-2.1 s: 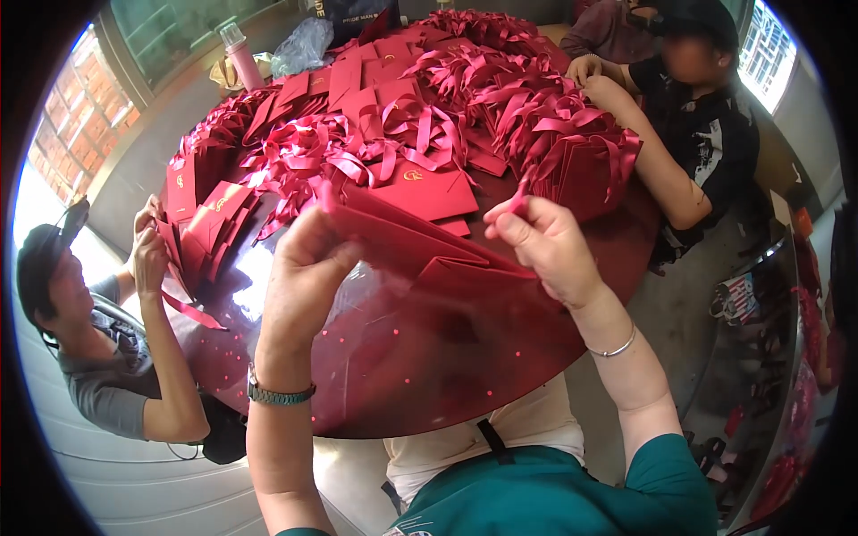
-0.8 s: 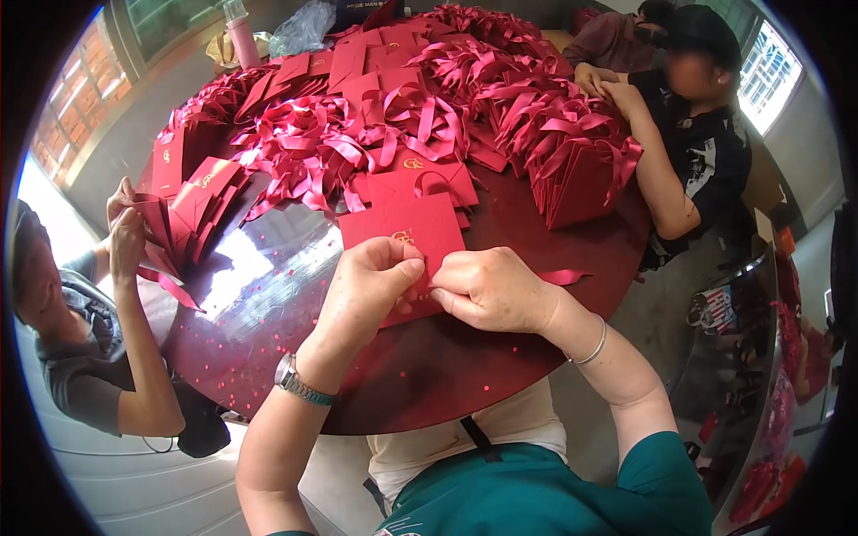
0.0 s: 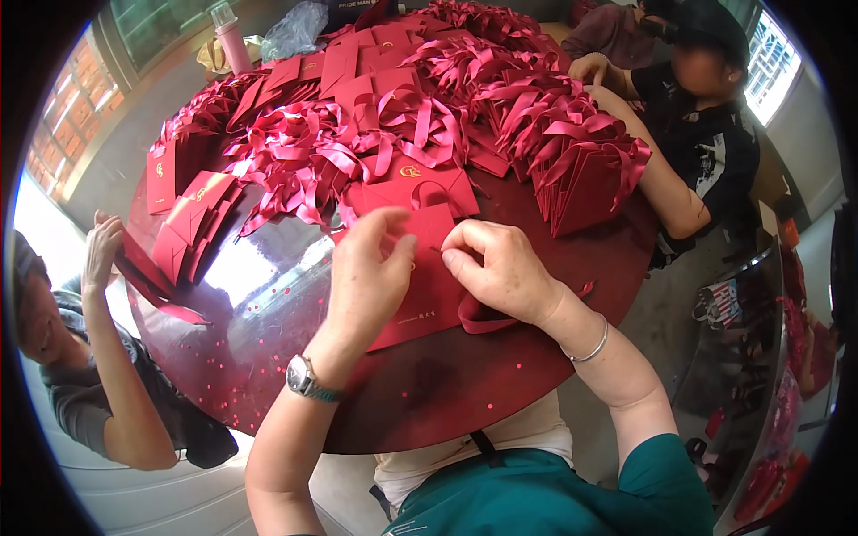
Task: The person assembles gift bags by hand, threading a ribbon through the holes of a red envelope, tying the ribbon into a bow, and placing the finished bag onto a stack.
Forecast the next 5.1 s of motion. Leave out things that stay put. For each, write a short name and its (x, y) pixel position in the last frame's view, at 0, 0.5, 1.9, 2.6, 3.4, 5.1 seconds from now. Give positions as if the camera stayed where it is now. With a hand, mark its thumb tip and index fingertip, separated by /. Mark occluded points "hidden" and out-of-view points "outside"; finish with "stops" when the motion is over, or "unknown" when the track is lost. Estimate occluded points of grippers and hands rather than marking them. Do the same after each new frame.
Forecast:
red paper gift bag with gold logo: (418, 275) (411, 301) (401, 327) (402, 324) (404, 346) (409, 298)
pink satin ribbon: (480, 322) (475, 302) (450, 356) (422, 337) (427, 341) (447, 311)
left hand: (410, 239)/(405, 220) (391, 249)/(377, 233) (377, 261)/(374, 251) (373, 267)/(376, 253) (377, 286)/(389, 279) (362, 265)/(355, 258)
right hand: (450, 249)/(449, 247) (433, 238)/(432, 233) (393, 258)/(400, 262) (405, 250)/(394, 242) (406, 281)/(400, 265) (442, 239)/(429, 223)

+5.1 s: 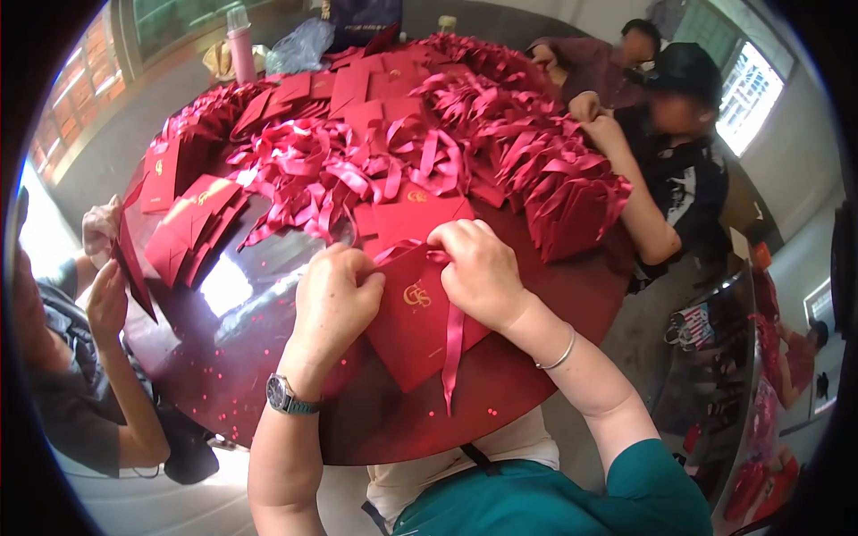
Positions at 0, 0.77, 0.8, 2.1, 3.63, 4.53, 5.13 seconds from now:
red paper gift bag with gold logo: (420, 315) (416, 298) (409, 301) (438, 320) (431, 318) (441, 298) (434, 293)
pink satin ribbon: (454, 328) (496, 258) (490, 261) (437, 271) (424, 266) (466, 237) (463, 230)
left hand: (377, 282)/(370, 276) (357, 263)/(353, 260) (357, 263)/(353, 260) (369, 268)/(366, 262) (382, 290)/(380, 281) (388, 287)/(387, 282) (381, 280)/(383, 274)
right hand: (451, 262)/(441, 246) (571, 294)/(556, 262) (578, 299)/(562, 270) (410, 280)/(409, 269) (425, 274)/(420, 264) (421, 275)/(423, 273) (414, 278)/(416, 278)

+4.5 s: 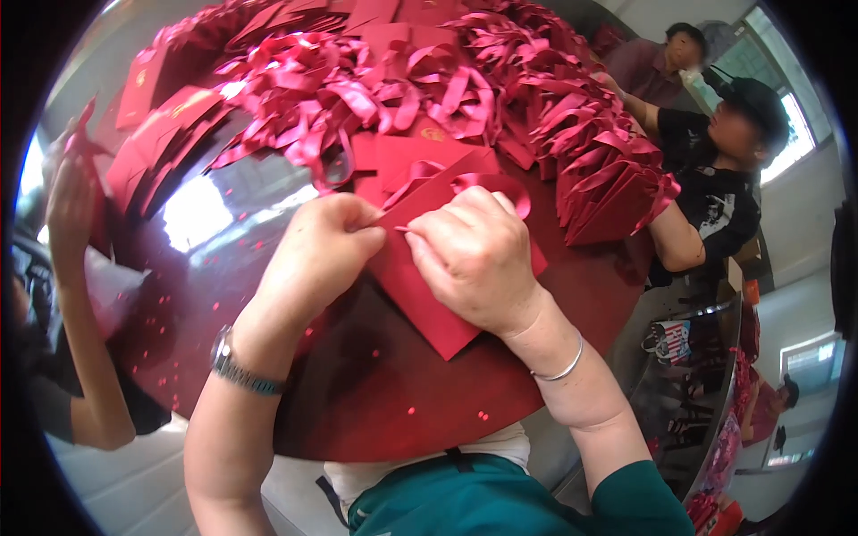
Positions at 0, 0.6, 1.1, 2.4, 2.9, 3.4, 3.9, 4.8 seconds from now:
red paper gift bag with gold logo: (442, 261) (435, 254) (422, 245) (423, 266) (424, 283) (454, 297) (460, 319) (472, 328)
pink satin ribbon: (493, 188) (490, 178) (478, 181) (433, 249) (434, 253) (435, 256) (449, 275) (460, 261)
left hand: (374, 236)/(373, 228) (367, 225)/(370, 217) (373, 235)/(374, 216) (372, 238)/(388, 240) (363, 242)/(371, 236) (286, 177)/(294, 144) (418, 261)/(416, 251) (448, 278)/(444, 257)
right hand: (422, 227)/(426, 225) (411, 230)/(415, 230) (413, 230)/(423, 235) (409, 245)/(421, 216) (404, 267)/(417, 243) (456, 213)/(448, 177) (435, 221)/(436, 210) (476, 171)/(481, 150)

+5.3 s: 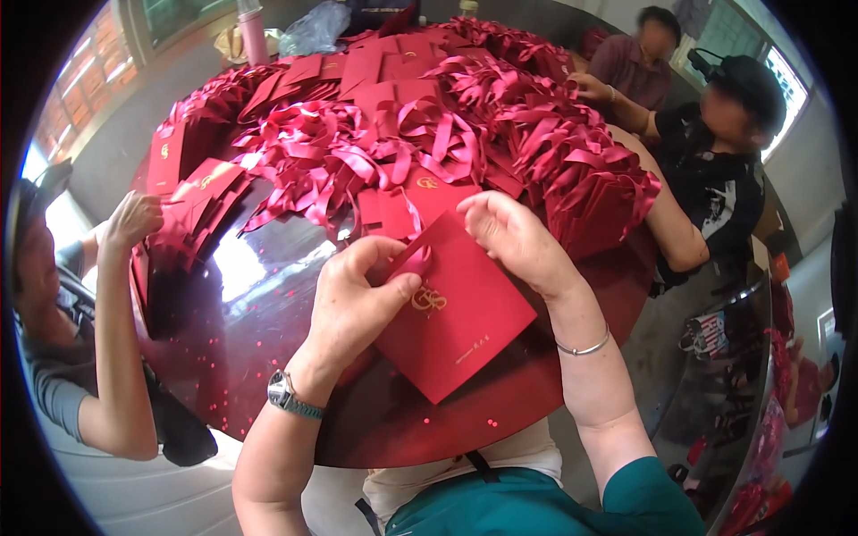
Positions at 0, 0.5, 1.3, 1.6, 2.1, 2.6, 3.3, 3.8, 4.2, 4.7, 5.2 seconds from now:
red paper gift bag with gold logo: (446, 311) (437, 311) (437, 331) (447, 323) (442, 301) (494, 259) (591, 218) (565, 184) (585, 211) (608, 223) (608, 223)
pink satin ribbon: (418, 261) (414, 275) (407, 303) (423, 291) (413, 255) (472, 207) (595, 192) (568, 159) (588, 185) (614, 196) hidden
red paper gift bag with gold logo: (426, 201) (426, 201) (426, 201) (426, 201) (426, 201) (426, 201) (426, 201) (426, 201) (426, 201) (439, 205) (435, 280)
left hand: (411, 281)/(403, 260) (370, 292)/(392, 282) (338, 252)/(342, 245) (368, 303)/(380, 292) (344, 257)/(346, 253) (309, 218)/(305, 197) (574, 253)/(540, 204) (544, 221)/(520, 184) (556, 248)/(531, 204) (448, 236)/(433, 190) (438, 334)/(426, 293)
right hand: (463, 218)/(454, 211) (450, 255)/(431, 233) (446, 275)/(420, 255) (462, 262)/(435, 236) (460, 247)/(435, 217) (524, 214)/(513, 181) (598, 228)/(636, 192) (570, 203)/(605, 164) (599, 221)/(615, 184) (690, 223)/(689, 206) (448, 242)/(443, 205)

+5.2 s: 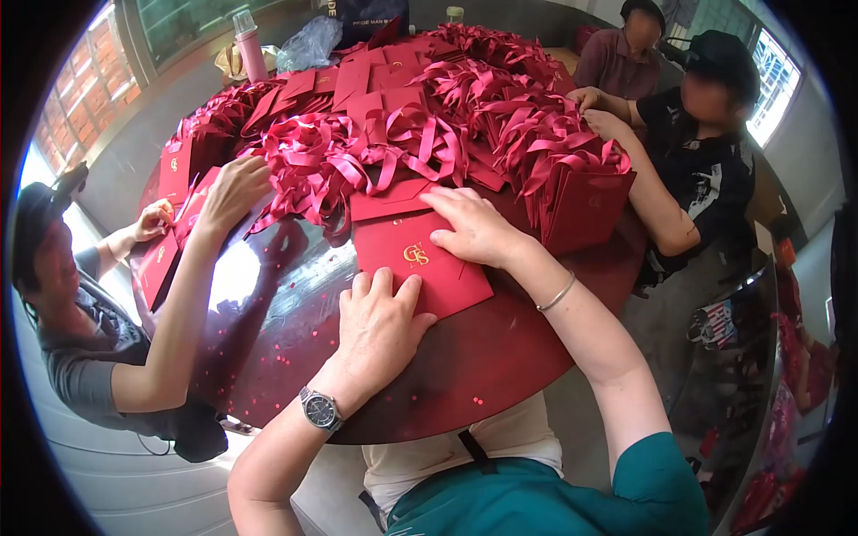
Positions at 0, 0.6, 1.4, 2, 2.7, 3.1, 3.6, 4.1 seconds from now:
red paper gift bag with gold logo: (422, 271) (417, 285) (419, 320) (429, 344) (411, 324) (400, 317) (401, 308) (401, 309)
pink satin ribbon: hidden hidden hidden (417, 204) (386, 171) (424, 166) (406, 219) (411, 218)
left hand: (426, 320)/(414, 282) (417, 283)/(398, 244) (400, 295)/(396, 266) (410, 310)/(404, 285) (386, 292)/(380, 264) (373, 279)/(368, 259) (379, 273)/(378, 257) (379, 272)/(381, 247)
right hand: (435, 237)/(430, 203) (422, 260)/(418, 232) (440, 245)/(434, 218) (362, 240)/(364, 231) (334, 65)/(343, 60) (454, 73)/(462, 59) (409, 259)/(406, 252) (408, 257)/(406, 252)

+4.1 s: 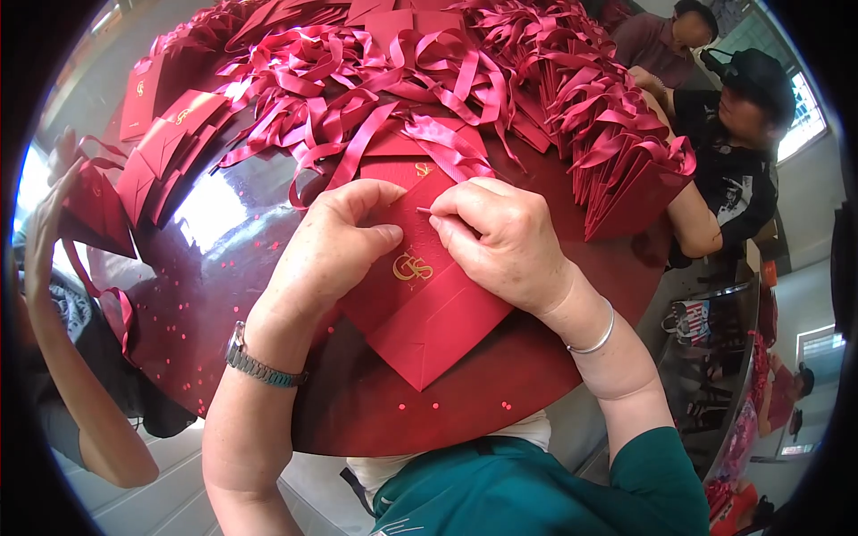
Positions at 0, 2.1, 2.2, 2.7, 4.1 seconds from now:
red paper gift bag with gold logo: (422, 284) (434, 336) (435, 335) (442, 337) (431, 326)
pink satin ribbon: (456, 167) (476, 174) (478, 174) (477, 175) (502, 243)
left hand: (398, 233)/(401, 198) (383, 258)/(399, 250) (386, 256)/(398, 250) (396, 260)/(403, 258) (366, 246)/(378, 232)
right hand: (443, 218)/(443, 212) (434, 268)/(432, 244) (428, 268)/(432, 243) (427, 262)/(434, 245) (442, 238)/(390, 170)

